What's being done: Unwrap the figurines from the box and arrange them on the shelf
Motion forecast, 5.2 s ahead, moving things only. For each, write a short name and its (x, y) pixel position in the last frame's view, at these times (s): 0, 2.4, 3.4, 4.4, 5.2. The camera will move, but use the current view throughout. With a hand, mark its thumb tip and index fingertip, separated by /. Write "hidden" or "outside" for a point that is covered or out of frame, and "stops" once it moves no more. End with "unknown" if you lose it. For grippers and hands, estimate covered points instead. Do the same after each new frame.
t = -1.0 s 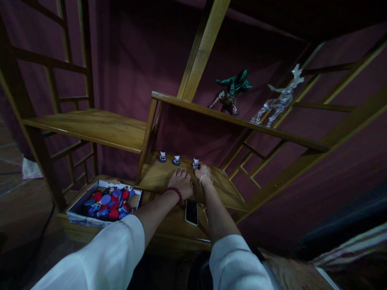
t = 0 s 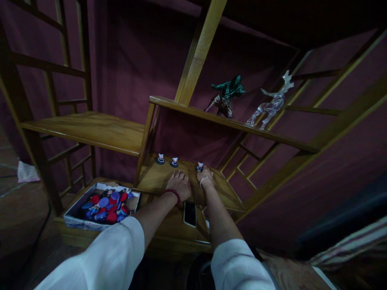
small white-headed figurine on dark base: (175, 162) (186, 165) stops
small white-headed figurine on dark base: (160, 159) (160, 159) (161, 158) (170, 161) (171, 162)
left hand: (190, 184)/(188, 177) (181, 182)/(179, 178) (164, 166)/(159, 156) (170, 166)/(167, 158) (170, 167)/(165, 154)
right hand: (199, 171)/(200, 168) (183, 169)/(185, 163) stops

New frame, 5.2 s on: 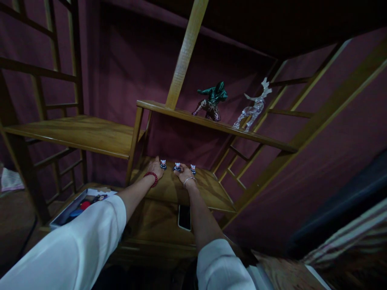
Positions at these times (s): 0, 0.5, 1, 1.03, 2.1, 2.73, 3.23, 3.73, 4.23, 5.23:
right hand: (175, 171)/(177, 165) (175, 172)/(178, 165) (176, 176)/(180, 167) (176, 177)/(180, 168) (99, 260)/(91, 263) (97, 234)/(87, 236) (107, 214)/(104, 212) (96, 223)/(95, 220) (108, 207)/(107, 205) (102, 214)/(102, 205)

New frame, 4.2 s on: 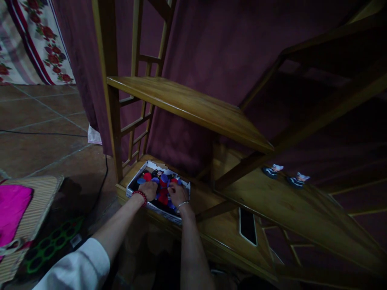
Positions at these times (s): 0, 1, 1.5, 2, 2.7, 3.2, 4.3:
left hand: (154, 193)/(155, 192) (153, 191)/(157, 183) (156, 190)/(162, 184) (155, 184)/(160, 180) (157, 184)/(156, 178) (159, 185)/(160, 179) (162, 186)/(167, 183)
right hand: (169, 190)/(167, 186) (163, 194)/(162, 184) (167, 190)/(166, 183) (167, 194)/(167, 187) (169, 196)/(168, 188) (170, 192)/(169, 183) (178, 191)/(176, 184)

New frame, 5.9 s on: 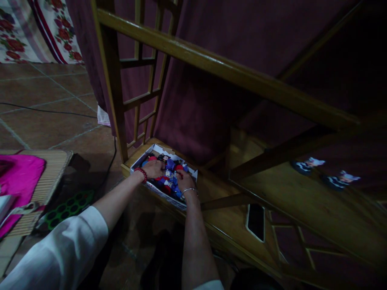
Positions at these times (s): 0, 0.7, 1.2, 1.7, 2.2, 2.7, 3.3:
left hand: (165, 173)/(164, 173) (161, 166)/(163, 167) (162, 164)/(163, 160) (159, 170)/(161, 165) (158, 171)/(157, 167) (161, 168)/(164, 165) (160, 166)/(164, 164)
right hand: (178, 174)/(175, 172) (173, 172)/(172, 166) (173, 175)/(172, 169) (172, 175)/(171, 170) (169, 174)/(169, 169) (170, 172)/(169, 167) (172, 172)/(171, 166)

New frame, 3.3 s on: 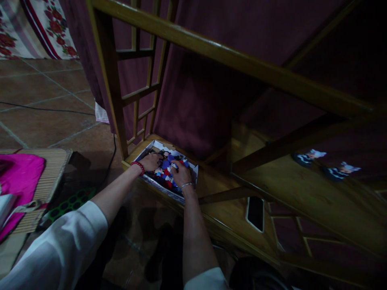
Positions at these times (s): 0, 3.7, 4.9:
small white and blue figurine: (174, 166) (167, 151) (165, 154)
left hand: (160, 162)/(164, 159) (161, 149)/(163, 151) unknown
right hand: (172, 167)/(171, 161) (171, 148)/(167, 155) (169, 149)/(165, 155)

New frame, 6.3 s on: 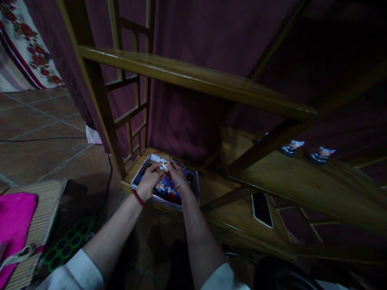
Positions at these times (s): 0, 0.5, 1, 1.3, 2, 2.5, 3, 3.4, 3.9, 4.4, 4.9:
small white and blue figurine: (163, 167) (149, 166) (149, 166) (150, 168) (160, 170) (164, 171) (167, 172) (166, 172) (167, 169) (169, 172) (172, 172)
left hand: (167, 169)/(165, 166) (151, 164)/(150, 163) (151, 166)/(150, 163) (152, 166)/(151, 164) (161, 169)/(159, 165) (166, 170)/(165, 166) (170, 172)/(169, 167) (168, 171)/(167, 167) (169, 169)/(166, 169) (169, 171)/(168, 169) (170, 171)/(171, 169)
right hand: (166, 161)/(163, 166) (177, 170)/(176, 167) unknown

